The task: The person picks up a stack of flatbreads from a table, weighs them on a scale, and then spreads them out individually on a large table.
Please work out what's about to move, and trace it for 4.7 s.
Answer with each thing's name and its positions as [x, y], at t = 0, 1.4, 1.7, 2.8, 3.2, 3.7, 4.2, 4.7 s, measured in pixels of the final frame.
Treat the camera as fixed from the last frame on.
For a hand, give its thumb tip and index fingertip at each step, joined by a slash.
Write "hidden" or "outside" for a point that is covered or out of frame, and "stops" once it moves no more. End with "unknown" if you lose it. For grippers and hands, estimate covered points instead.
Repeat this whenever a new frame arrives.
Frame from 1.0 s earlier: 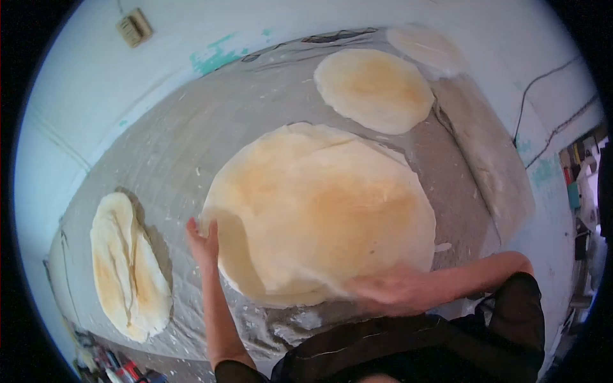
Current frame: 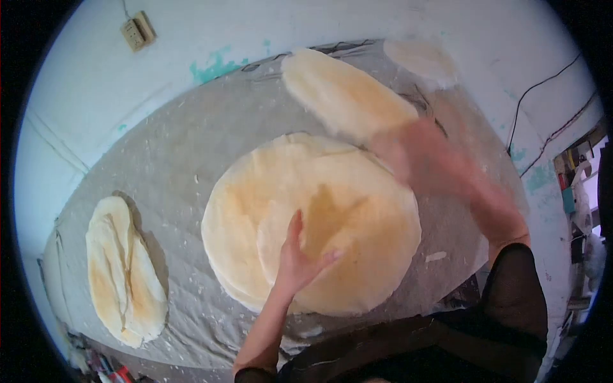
stack of large round flatbreads: [306, 206] [294, 233] [278, 242] [98, 298] [107, 291] [108, 295] [114, 289] [110, 288]
round golden flatbread: [347, 96] [311, 270] [315, 274] [101, 302] [104, 290] [101, 295] [107, 285] [104, 286]
pile of folded flatbreads: [125, 271] [125, 271] [125, 271] [125, 271] [125, 271] [157, 317] [167, 314] [165, 316]
left hand: [333, 248]/[310, 213] [225, 289]/[231, 280] [223, 298]/[238, 280] [108, 332]/[112, 322] [125, 356]/[126, 354] [114, 339]/[117, 339] [113, 334]/[117, 335] [107, 334]/[110, 328]
right hand: [390, 160]/[389, 152] [297, 268]/[285, 243] [305, 252]/[297, 227] [90, 297]/[82, 277] [104, 292]/[94, 275] [137, 325]/[139, 323] [172, 316]/[173, 314] [168, 322]/[168, 318]

